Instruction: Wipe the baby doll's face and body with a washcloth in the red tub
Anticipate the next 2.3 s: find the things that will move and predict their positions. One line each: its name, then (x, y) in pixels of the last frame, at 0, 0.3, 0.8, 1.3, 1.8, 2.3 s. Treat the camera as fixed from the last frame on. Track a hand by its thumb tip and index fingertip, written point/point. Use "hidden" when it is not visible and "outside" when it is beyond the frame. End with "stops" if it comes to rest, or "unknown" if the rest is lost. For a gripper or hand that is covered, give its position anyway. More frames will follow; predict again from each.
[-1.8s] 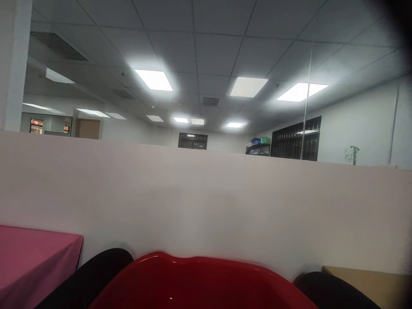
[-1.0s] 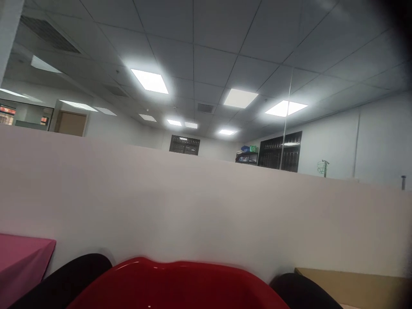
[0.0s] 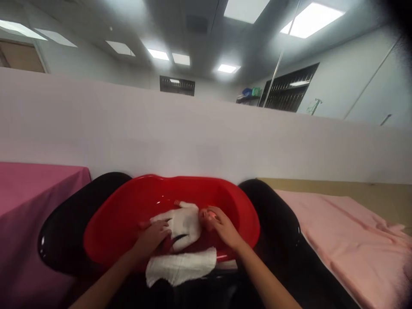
white washcloth: (181, 266) (192, 266) outside outside outside outside
left hand: (168, 231)/(170, 228) (176, 272)/(175, 258) unknown
right hand: (209, 217)/(206, 209) (218, 273)/(215, 270) outside outside outside outside

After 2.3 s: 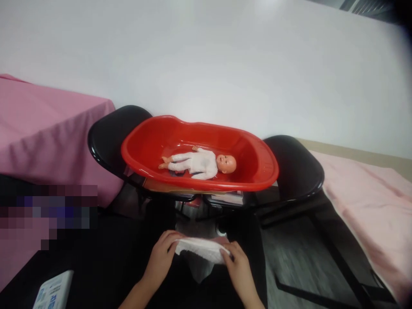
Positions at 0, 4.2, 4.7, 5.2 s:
white washcloth: (202, 253) hidden (229, 151) (228, 152)

